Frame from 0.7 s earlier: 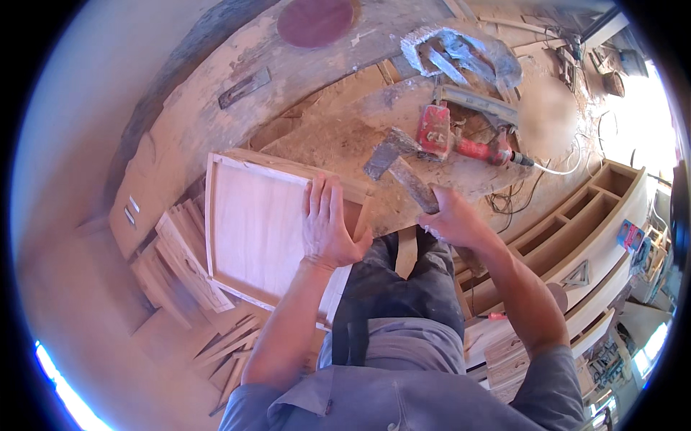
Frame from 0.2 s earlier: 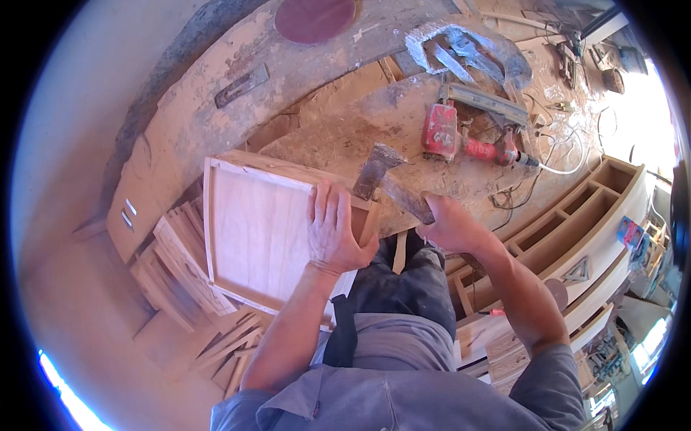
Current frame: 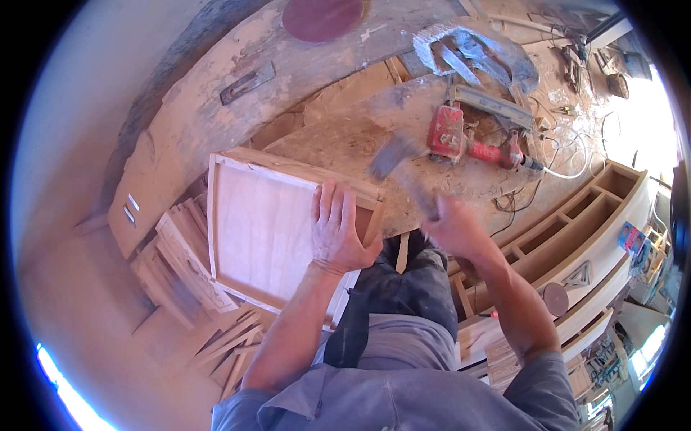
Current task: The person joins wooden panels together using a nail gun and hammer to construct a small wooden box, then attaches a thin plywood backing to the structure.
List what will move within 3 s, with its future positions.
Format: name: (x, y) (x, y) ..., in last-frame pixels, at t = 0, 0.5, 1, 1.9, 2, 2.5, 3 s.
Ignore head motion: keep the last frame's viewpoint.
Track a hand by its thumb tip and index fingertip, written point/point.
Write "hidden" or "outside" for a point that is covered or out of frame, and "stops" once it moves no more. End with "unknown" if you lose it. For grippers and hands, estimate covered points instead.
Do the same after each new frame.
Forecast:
wooden-handled hammer: (419, 194) (416, 207) (412, 253) (408, 164) stops
red pneumatic nail gun: (477, 133) (477, 133) (477, 133) (477, 133) (477, 133) (505, 206) (422, 250)
left hand: (375, 232)/(350, 186) (373, 233)/(350, 190) (374, 233)/(355, 192) (365, 226)/(345, 186) (363, 227)/(344, 186) stops
right hand: (426, 225)/(432, 206) (423, 236)/(430, 216) (390, 262)/(399, 261) (437, 186)/(447, 171) (463, 166)/(470, 149) (486, 221)/(491, 206) (415, 264)/(418, 268)

